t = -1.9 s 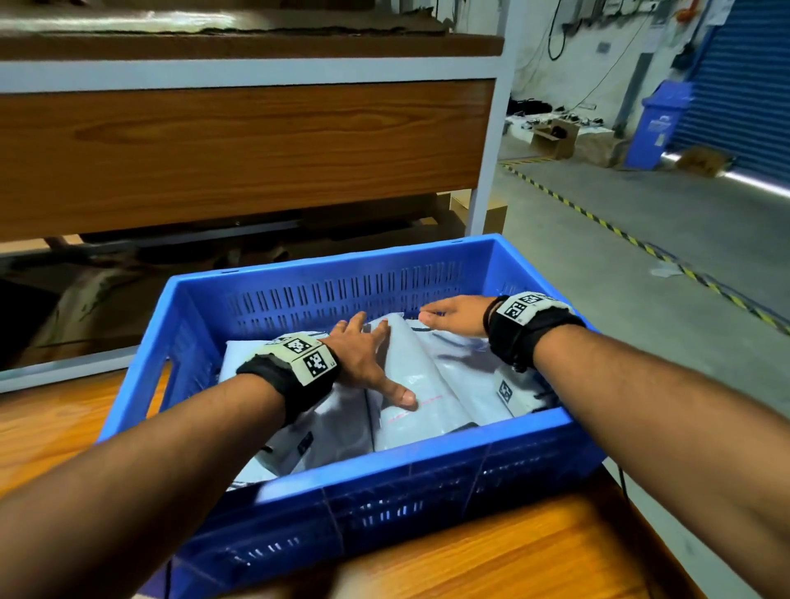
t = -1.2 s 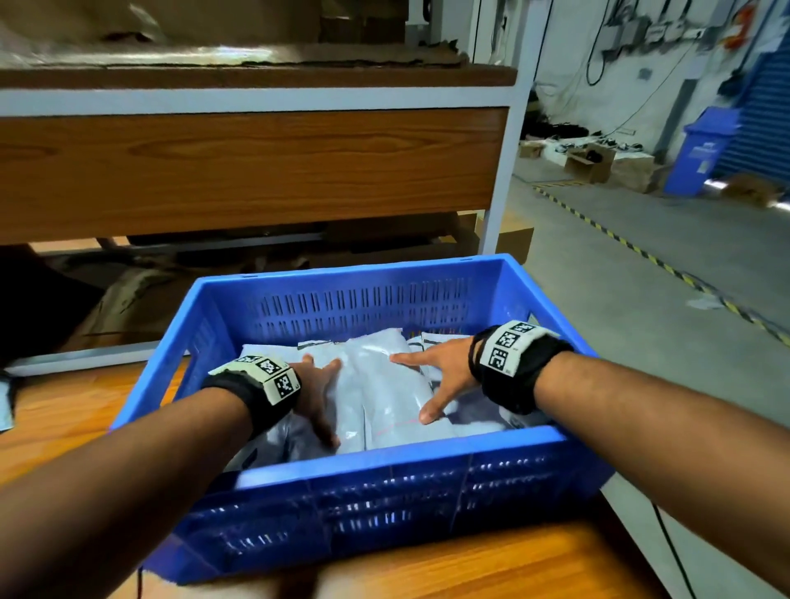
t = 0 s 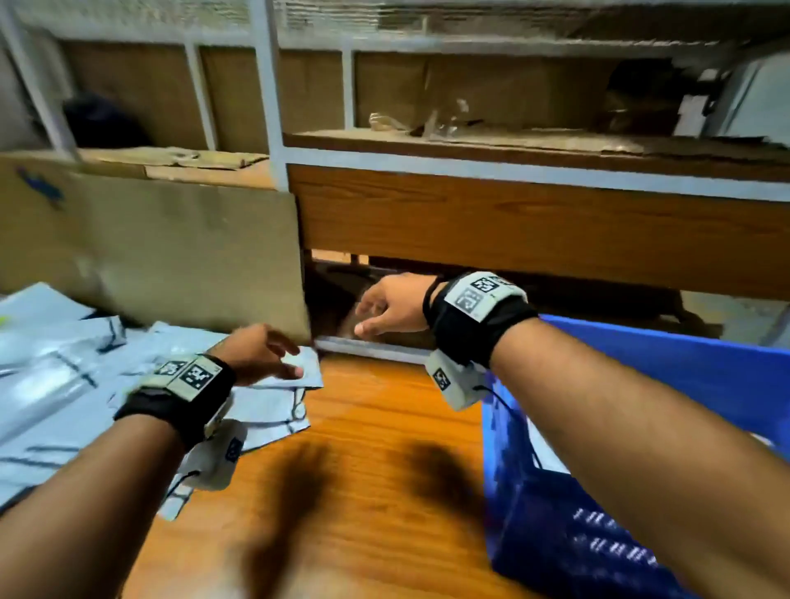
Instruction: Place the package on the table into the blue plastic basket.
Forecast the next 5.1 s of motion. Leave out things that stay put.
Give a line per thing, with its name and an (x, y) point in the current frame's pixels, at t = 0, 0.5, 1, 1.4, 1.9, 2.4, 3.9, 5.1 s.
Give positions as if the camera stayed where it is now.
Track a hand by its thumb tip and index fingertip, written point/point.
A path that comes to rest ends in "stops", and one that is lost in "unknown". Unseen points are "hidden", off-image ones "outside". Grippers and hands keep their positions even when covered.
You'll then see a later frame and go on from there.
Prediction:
white plastic mailer: hidden (241, 408) (241, 408) (245, 411) (305, 411) (316, 403) (338, 320) (552, 432)
glossy white plastic mailer: hidden (161, 433) (161, 433) (165, 429) (295, 432) (296, 431) (358, 351) (669, 441)
left hand: (303, 375)/(298, 359) (190, 473)/(196, 447) (207, 382)/(212, 351) (209, 368)/(225, 365) (253, 417)/(260, 409) (263, 438)/(277, 420) (326, 345)/(327, 320) (621, 384)/(597, 371)
right hand: (353, 328)/(360, 314) (261, 446)/(269, 404) (235, 432)/(238, 405) (265, 414)/(253, 409) (380, 426)/(361, 423) (323, 465)/(336, 432) (377, 349)/(384, 325) (652, 398)/(629, 383)

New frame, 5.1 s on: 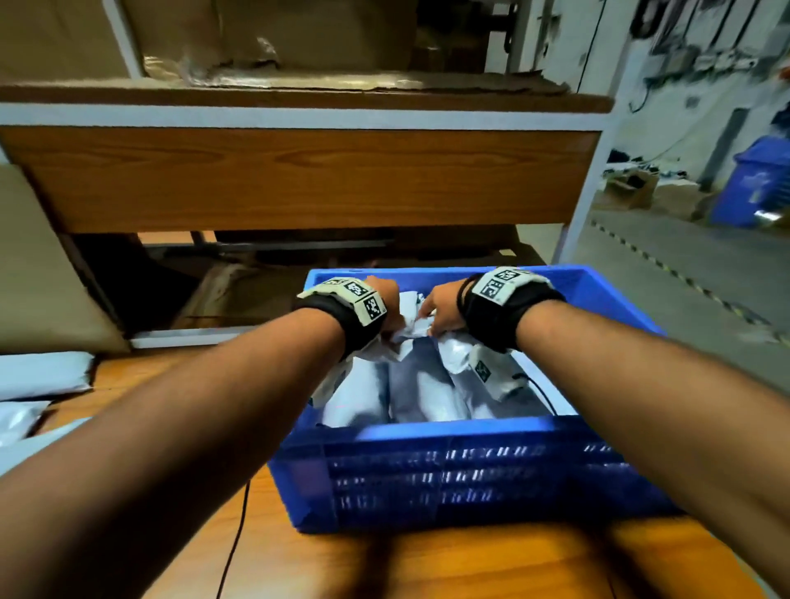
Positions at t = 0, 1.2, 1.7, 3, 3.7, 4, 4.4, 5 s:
white plastic mailer: (360, 383) (368, 398) (375, 396) (369, 395) (373, 339) stops
left hand: (401, 325)/(385, 317) (393, 361)/(388, 357) (389, 385)/(398, 365) (384, 413)/(378, 394) (425, 428)/(441, 363) (422, 433)/(431, 359) (419, 419)/(417, 353) (414, 308)/(405, 285)
right hand: (432, 332)/(421, 322) (457, 363)/(438, 323) (495, 377)/(474, 341) (444, 382)/(423, 334) (515, 392)/(509, 335) (522, 395)/(506, 331) (501, 393)/(480, 331) (446, 278)/(441, 247)

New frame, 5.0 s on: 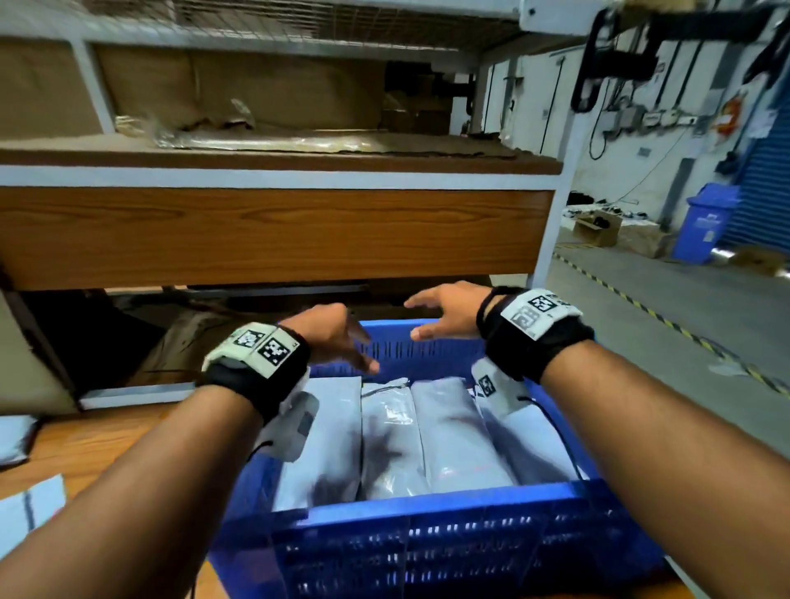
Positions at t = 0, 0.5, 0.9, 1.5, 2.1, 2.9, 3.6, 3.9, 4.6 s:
white mailer with black stripe and red line: hidden hidden outside outside outside outside (231, 363) (378, 370) (441, 386)
small white plastic mailer: (27, 513) (27, 513) (27, 513) outside (122, 490) (99, 472) (372, 349) (484, 349) (517, 378)
left hand: (377, 368)/(370, 342) (0, 442)/(10, 416) outside outside outside outside (229, 391)/(237, 346) (394, 387)/(378, 383) (442, 386)/(443, 381)
right hand: (409, 336)/(406, 303) (92, 366)/(115, 329) outside outside (9, 550)/(77, 509) outside/(32, 471) (325, 381)/(356, 329) (461, 375)/(479, 332) (509, 387)/(515, 362)

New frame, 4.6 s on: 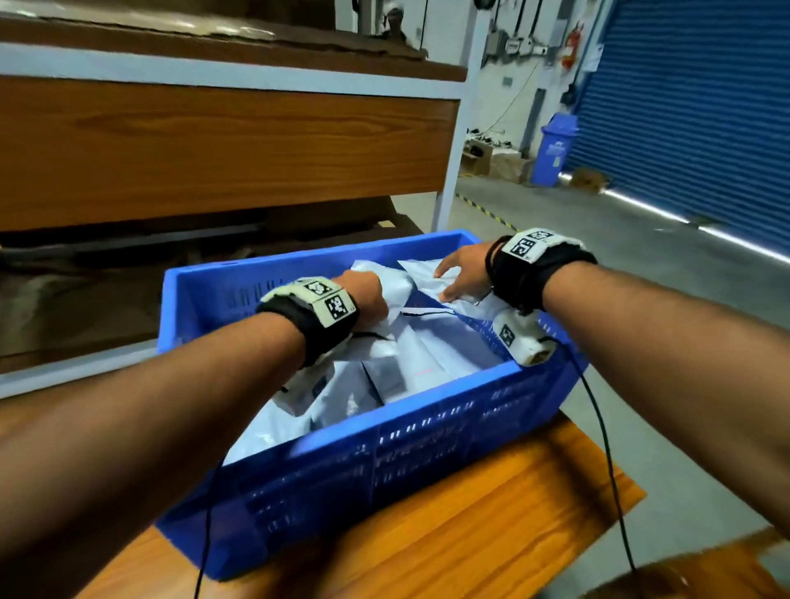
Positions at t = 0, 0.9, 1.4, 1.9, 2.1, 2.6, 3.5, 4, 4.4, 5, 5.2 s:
white mailer with black stripe and red line: (383, 303) (382, 340) (377, 348) (396, 356) (401, 355) (392, 343) stops
small white plastic mailer: (447, 287) (453, 327) (462, 340) stops
left hand: (382, 303)/(380, 300) (378, 328)/(390, 323) (387, 342)/(385, 303) (393, 361)/(383, 317) (372, 356)/(363, 313) (402, 369)/(383, 296) (371, 361)/(343, 276) (344, 394)/(330, 312) (376, 371)/(348, 304) (364, 296)/(336, 249) (309, 246)/(277, 198)
right hand: (441, 295)/(441, 273) (463, 295)/(454, 300) (470, 367)/(423, 318) (402, 318)/(399, 286) (401, 328)/(388, 292) (458, 362)/(422, 315) (418, 308)/(400, 280) (411, 343)/(387, 297) (464, 362)/(433, 321) (418, 258)/(409, 221) (366, 248)/(357, 210)

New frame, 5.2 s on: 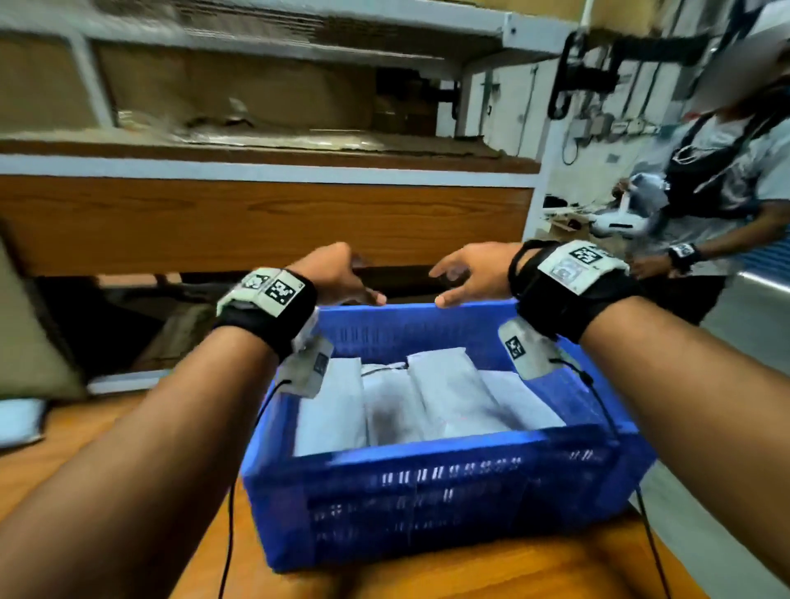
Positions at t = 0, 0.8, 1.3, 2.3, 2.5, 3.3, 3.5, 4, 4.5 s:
white mailer with black stripe: hidden outside outside outside outside outside outside outside (60, 356)
long padded white mailer: hidden outside outside outside (11, 435) (47, 482) (50, 480) (35, 432) (202, 343)
left hand: (387, 298)/(370, 262) outside outside outside outside outside outside outside (95, 396)/(115, 352)
right hand: (430, 304)/(429, 275) outside outside outside outside/(49, 410) (2, 540)/(46, 457) (6, 534)/(43, 458) outside/(53, 395) (158, 366)/(208, 297)

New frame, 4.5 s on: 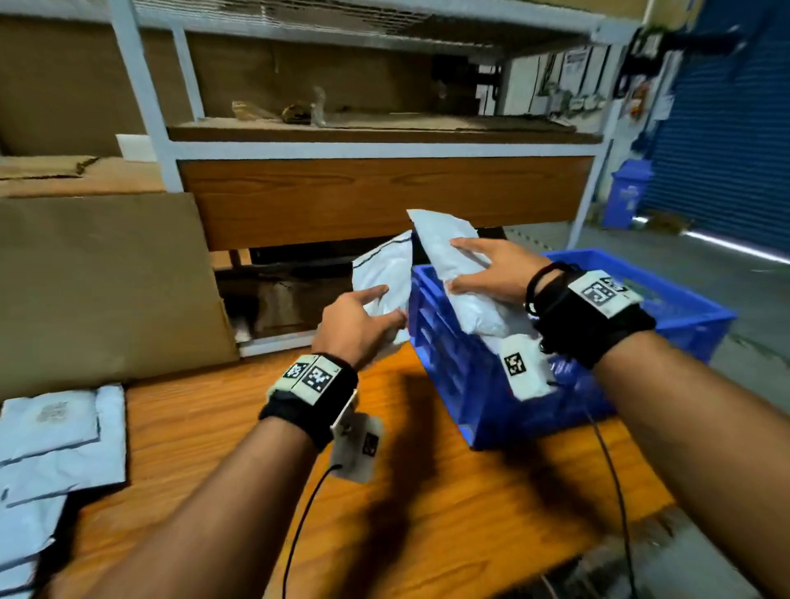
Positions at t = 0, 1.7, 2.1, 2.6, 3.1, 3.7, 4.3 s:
white mailer with black stripe: (385, 284) (518, 333) (525, 331) stops
long padded white mailer: (463, 272) (542, 321) (535, 326) stops
left hand: (406, 312)/(387, 287) (503, 323)/(476, 319) (505, 312)/(489, 305) (510, 324)/(492, 324) (533, 342)/(493, 305) (523, 343)/(485, 316) (543, 348)/(507, 306)
right hand: (447, 287)/(450, 241) (569, 306)/(532, 307) (567, 331)/(517, 308) (556, 320)/(519, 290) (567, 324)/(536, 292) (542, 333)/(507, 305) (568, 329)/(532, 300)

